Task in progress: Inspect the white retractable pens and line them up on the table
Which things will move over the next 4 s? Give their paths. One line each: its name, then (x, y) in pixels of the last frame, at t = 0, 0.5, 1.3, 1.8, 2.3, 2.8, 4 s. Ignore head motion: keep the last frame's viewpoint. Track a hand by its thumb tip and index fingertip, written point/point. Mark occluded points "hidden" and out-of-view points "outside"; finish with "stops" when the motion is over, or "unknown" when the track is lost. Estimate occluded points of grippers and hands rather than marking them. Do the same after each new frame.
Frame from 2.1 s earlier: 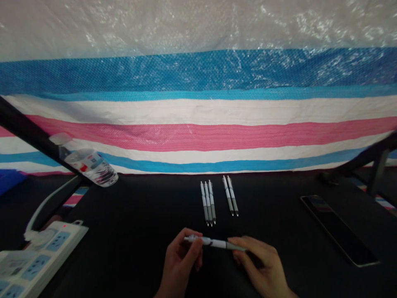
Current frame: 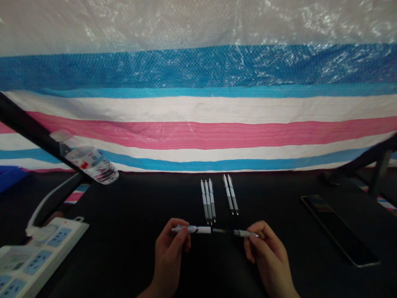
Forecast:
white retractable pen with grey grip: (212, 230) (211, 241) (209, 239) (208, 235) (200, 228) (200, 228) (196, 224)
left hand: (186, 225)/(188, 227) (199, 238)/(198, 241) (197, 232)/(197, 237) (200, 229)/(200, 229) (199, 220)/(190, 196) (199, 217)/(190, 197) (195, 213)/(186, 196)
right hand: (252, 231)/(250, 236) (233, 243)/(227, 251) (234, 243)/(229, 256) (228, 244)/(234, 268) (220, 254)/(213, 258) (221, 252)/(213, 254) (223, 244)/(216, 247)

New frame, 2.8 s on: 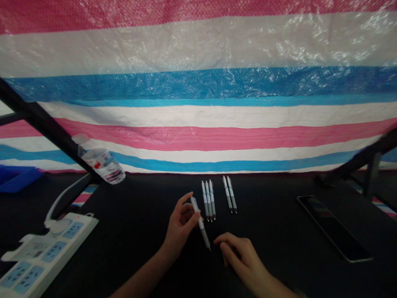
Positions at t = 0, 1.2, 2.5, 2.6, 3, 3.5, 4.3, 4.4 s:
white retractable pen with grey grip: (201, 223) (197, 219) (203, 199) stops
white retractable pen with grey grip: (228, 194) (228, 194) (228, 195) (228, 198) (233, 210) (212, 225) (211, 235) (212, 236)
left hand: (200, 212)/(192, 195) (197, 209)/(189, 194) (202, 218)/(201, 202) (201, 218)/(201, 203) (195, 216)/(194, 205) (200, 217)/(201, 221) (197, 231)/(196, 235) (197, 232)/(196, 236)
right hand: (220, 244)/(213, 248) (222, 237)/(215, 241) (230, 221)/(221, 214) (229, 222)/(222, 218) (242, 225)/(240, 222) (236, 224)/(231, 227) (230, 243)/(221, 239) (231, 245)/(223, 238)

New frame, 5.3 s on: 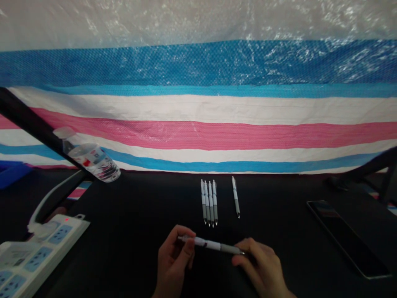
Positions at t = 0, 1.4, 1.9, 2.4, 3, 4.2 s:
white retractable pen with grey grip: (212, 245) (215, 241) (213, 241) (212, 240) (213, 235) (212, 239)
left hand: (193, 236)/(194, 241) (196, 237)/(198, 237) (194, 235)/(196, 237) (192, 234)/(195, 236) (186, 228)/(188, 229) (194, 233)/(194, 236)
right hand: (233, 258)/(235, 258) (236, 241)/(236, 261) (238, 238)/(238, 265) (237, 242)/(233, 240) (252, 241)/(253, 244) (236, 243)/(236, 259)

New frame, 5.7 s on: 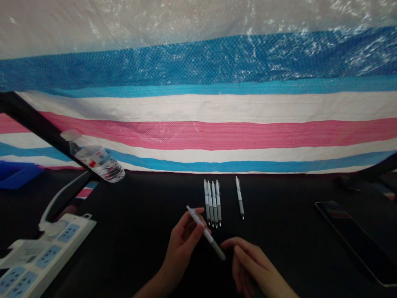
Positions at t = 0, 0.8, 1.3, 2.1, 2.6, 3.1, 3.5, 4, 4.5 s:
white retractable pen with grey grip: (207, 233) (204, 235) (205, 235) (203, 203) stops
white retractable pen with grey grip: (240, 198) (240, 198) (240, 198) (240, 198) (240, 198) (252, 222) (241, 248) (218, 252) (217, 249)
left hand: (202, 225)/(202, 211) (203, 220)/(193, 201) (204, 220)/(197, 204) (201, 197)/(200, 185) (209, 235)/(212, 220) (209, 241)/(212, 230) (215, 252)/(208, 221) (205, 243)/(204, 250) (201, 235)/(198, 251)
right hand: (232, 246)/(221, 254) (231, 248)/(220, 254) (231, 248)/(221, 254) (233, 245)/(224, 249) (251, 232)/(233, 217) (258, 247)/(245, 237) (268, 244)/(269, 242) (237, 249)/(230, 267) (235, 257)/(227, 253)

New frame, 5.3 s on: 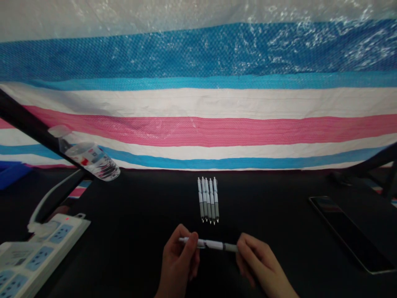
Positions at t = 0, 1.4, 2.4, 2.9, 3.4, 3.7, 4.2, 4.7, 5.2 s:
white retractable pen with grey grip: (213, 244) (214, 241) (211, 241) (211, 242) (200, 234) (200, 236) (199, 232) (197, 231) (195, 206)
left hand: (196, 231)/(192, 248) (196, 228)/(191, 244) (195, 228)/(191, 244) (195, 226)/(192, 239) (200, 224)/(194, 202) (201, 222)/(194, 204) (200, 219)/(191, 199) (197, 216)/(189, 200) (196, 195)/(190, 181)
right hand: (237, 241)/(239, 261) (242, 249)/(240, 247) (235, 248)/(232, 257) (233, 254)/(237, 270) (224, 262)/(215, 248) (225, 263)/(216, 251) (225, 258)/(217, 250) (226, 257)/(216, 249) (227, 252)/(219, 246)

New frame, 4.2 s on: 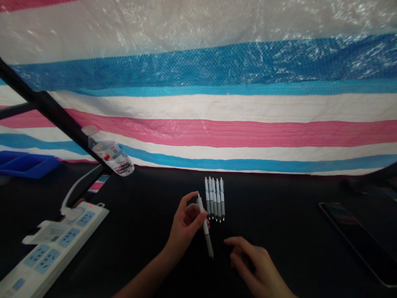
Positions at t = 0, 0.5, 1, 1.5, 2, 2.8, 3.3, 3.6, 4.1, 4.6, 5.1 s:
white retractable pen with grey grip: (211, 199) (211, 199) (211, 199) (211, 199) (211, 199) (229, 198) stops
white retractable pen with grey grip: (207, 198) (207, 198) (207, 198) (207, 198) (207, 198) (226, 197) stops
white retractable pen with grey grip: (205, 226) (204, 225) (202, 203) (204, 200) (205, 198) (222, 197) stops
white retractable pen with grey grip: (215, 199) (215, 199) (215, 199) (215, 199) (215, 199) (232, 198) stops
white retractable pen with grey grip: (218, 200) (218, 200) (218, 200) (218, 200) (218, 200) (236, 198) stops
white retractable pen with grey grip: (223, 199) (223, 199) (223, 199) (223, 199) (223, 199) (240, 198) stops
left hand: (207, 214)/(199, 195) (204, 211)/(197, 196) (204, 192)/(198, 179) (206, 225)/(208, 194) (207, 218)/(213, 199) (222, 220)/(230, 203) (222, 219)/(228, 203) (222, 219)/(229, 203) (224, 218)/(230, 205) (225, 219)/(229, 206) (216, 199)/(218, 190)
right hand: (230, 253)/(222, 246) (230, 253)/(222, 245) (232, 248)/(224, 242) (237, 238)/(228, 223) (235, 233)/(225, 212) (244, 221)/(240, 203) (243, 221)/(239, 202) (243, 221)/(238, 203) (242, 219)/(237, 204) (241, 217)/(237, 204) (241, 217)/(232, 203)

